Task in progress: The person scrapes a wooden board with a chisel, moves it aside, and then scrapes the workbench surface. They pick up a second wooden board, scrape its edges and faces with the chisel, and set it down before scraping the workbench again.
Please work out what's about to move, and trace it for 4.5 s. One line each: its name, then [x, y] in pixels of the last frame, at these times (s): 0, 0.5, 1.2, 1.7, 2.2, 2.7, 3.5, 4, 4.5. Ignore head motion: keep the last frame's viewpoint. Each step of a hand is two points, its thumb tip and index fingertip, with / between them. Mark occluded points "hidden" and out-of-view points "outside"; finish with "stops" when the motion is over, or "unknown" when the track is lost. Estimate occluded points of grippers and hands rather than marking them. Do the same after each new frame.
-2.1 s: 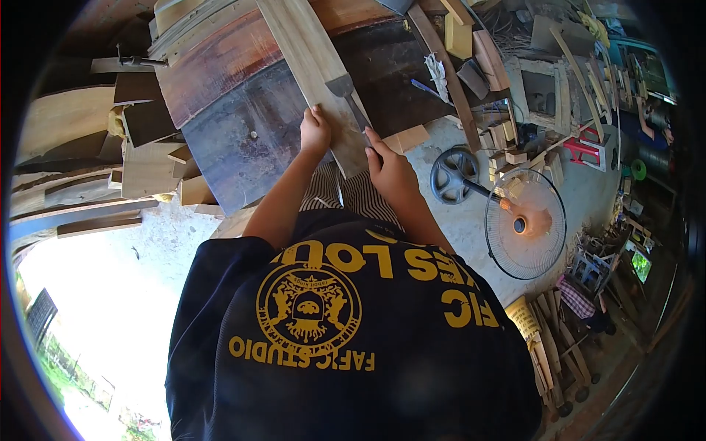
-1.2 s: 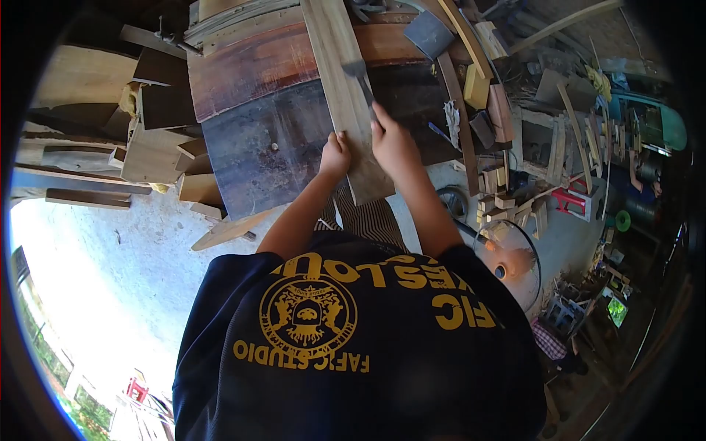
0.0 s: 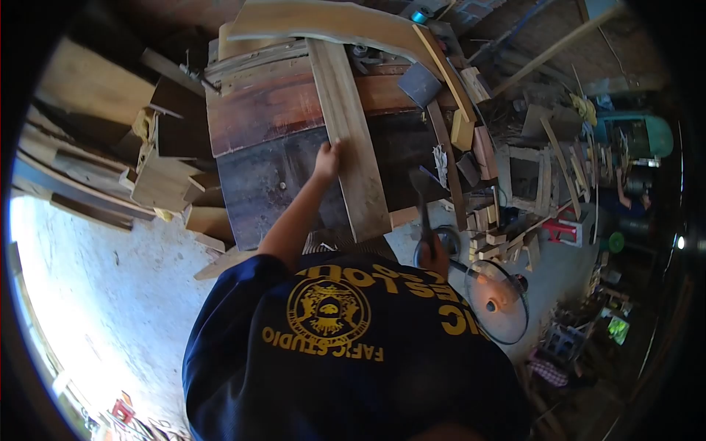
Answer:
light wooden board: [345, 127] [351, 135] [325, 188] [327, 158] [325, 146] stops
wide-bladed chisel: [425, 209] [446, 273] [438, 273] [438, 267] [438, 269] [435, 254] [400, 179] [400, 146] [400, 142]
left hand: [339, 138]/[338, 149] [347, 128]/[345, 132] [321, 191]/[315, 183] [302, 162]/[306, 156] [304, 150]/[311, 143] [308, 157]/[314, 163] [277, 140]/[253, 140] stops
right hand: [425, 245]/[432, 233] [434, 294]/[440, 291] [429, 294]/[437, 289] [432, 290]/[439, 284] [430, 294]/[438, 288] [432, 284]/[440, 275] [406, 203]/[408, 191] [405, 174]/[407, 163] [404, 174]/[406, 160]

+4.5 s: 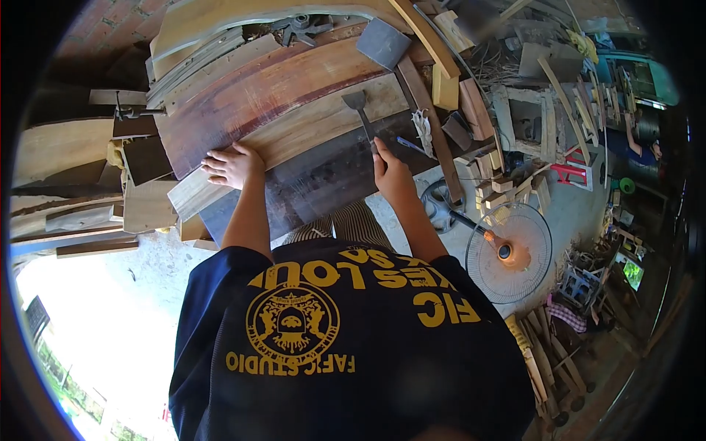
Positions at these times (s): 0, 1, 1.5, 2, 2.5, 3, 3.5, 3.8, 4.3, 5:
wide-bladed chisel: [365, 120] [355, 138] [345, 121] [348, 140] [339, 139] [359, 187] [348, 236] [352, 240] [355, 215] [321, 126]
right hand: [376, 157]/[377, 139] [370, 177]/[369, 157] [360, 160]/[358, 139] [368, 175]/[364, 153] [359, 175]/[367, 155] [369, 229]/[382, 213] [366, 259]/[374, 247] [367, 259]/[372, 245] [375, 240]/[387, 233] [359, 130]/[356, 111]

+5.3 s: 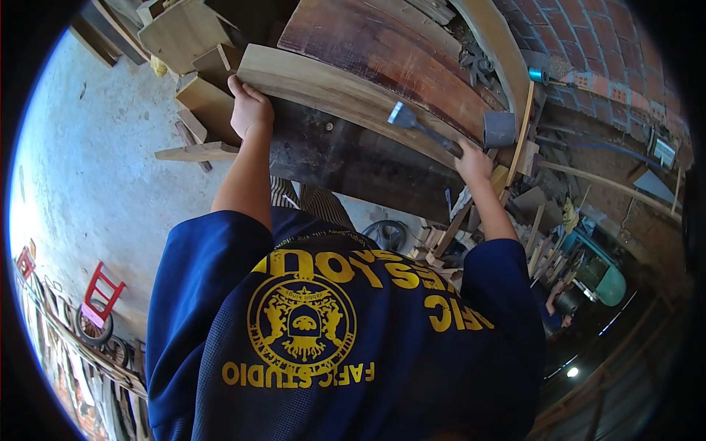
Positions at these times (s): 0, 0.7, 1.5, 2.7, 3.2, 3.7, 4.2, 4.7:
light wooden board: [355, 101] [353, 97] [352, 95] [349, 93] [341, 92] [357, 91] [358, 99] [355, 101]
wide-bladed chisel: [426, 131] [425, 130] [337, 79] [308, 65] [283, 59] [411, 125] [469, 154] [475, 154]
right hand: [457, 157]/[460, 143] [455, 150]/[455, 133] [391, 99]/[388, 85] [362, 80]/[360, 71] [338, 71]/[337, 65] [441, 149]/[444, 136] [489, 180]/[492, 169] [495, 176]/[497, 167]

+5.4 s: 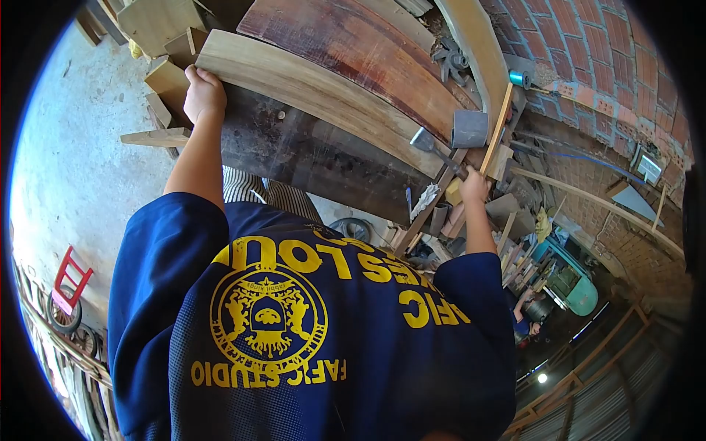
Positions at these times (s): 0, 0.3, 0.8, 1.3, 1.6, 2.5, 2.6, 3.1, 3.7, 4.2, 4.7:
light wooden board: [325, 96] [323, 97] [314, 92] [306, 90] [304, 86] [294, 83] [293, 83] [287, 83] [288, 82] [284, 82] [290, 80]
wide-bladed chisel: [441, 155] [400, 128] [380, 109] [355, 94] [387, 113] [303, 64] [324, 75] [274, 51] [278, 53] [272, 39] [312, 88]
right hand: [463, 179]/[466, 169] [433, 151]/[434, 140] [416, 137]/[419, 121] [397, 120]/[396, 106] [419, 140]/[421, 125] [352, 89]/[351, 76] [367, 101]/[367, 86] [321, 73]/[324, 64] [327, 76]/[331, 67] [316, 70]/[328, 61] [328, 133]/[343, 129]

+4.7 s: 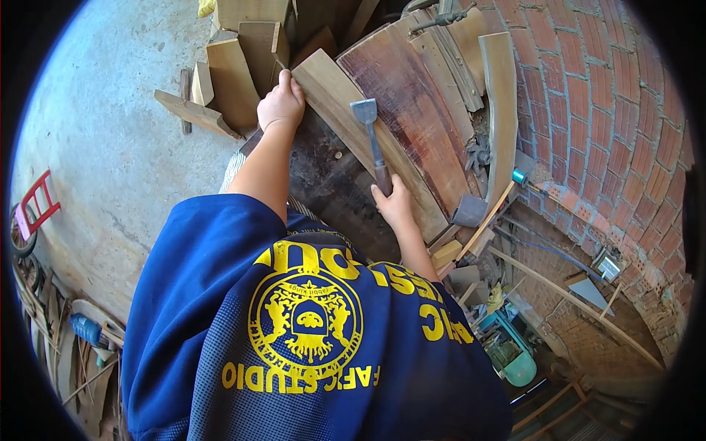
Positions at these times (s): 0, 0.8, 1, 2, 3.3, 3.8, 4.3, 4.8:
wide-bladed chisel: [373, 142] [380, 113] [366, 91] [379, 112] [376, 106] [378, 110] [368, 95] [366, 93]
right hand: [373, 187]/[384, 186] [390, 148]/[403, 144] [380, 128]/[395, 123] [389, 149]/[403, 144] [388, 140]/[402, 137] [390, 144]/[404, 141] [382, 132]/[396, 128] [379, 126]/[394, 121]

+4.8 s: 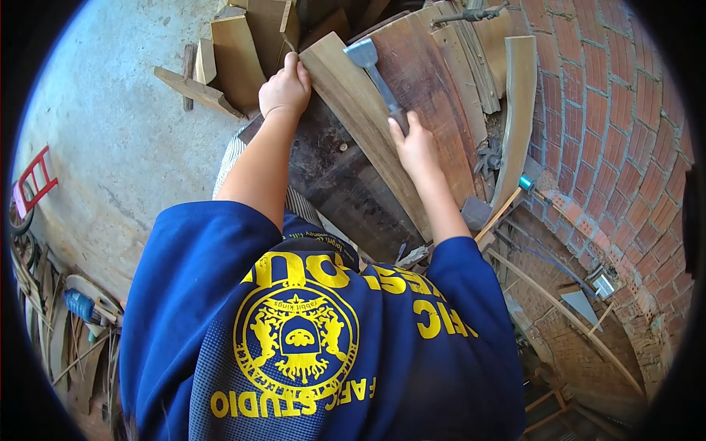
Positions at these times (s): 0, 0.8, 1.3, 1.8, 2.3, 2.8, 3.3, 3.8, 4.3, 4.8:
light wooden board: [366, 119] [366, 120] [366, 120] [365, 120] [369, 119] [379, 130] [386, 143] stops
wide-bladed chisel: [379, 84] [386, 95] [385, 96] [378, 79] [389, 119] [389, 192] [371, 212] stops
left hand: [301, 64]/[293, 61] [302, 64]/[294, 58] [302, 66]/[295, 59] [303, 65]/[294, 61] [302, 64]/[295, 58] [304, 64]/[296, 58] [332, 76]/[331, 45] [370, 154]/[394, 134] [354, 88]/[367, 63] [369, 113]/[383, 85]
right hand: [391, 121]/[407, 116] [397, 134]/[411, 133] [396, 133]/[409, 131] [389, 119]/[405, 116] [391, 157]/[403, 161] [381, 224]/[383, 231] [354, 237]/[347, 244] stops

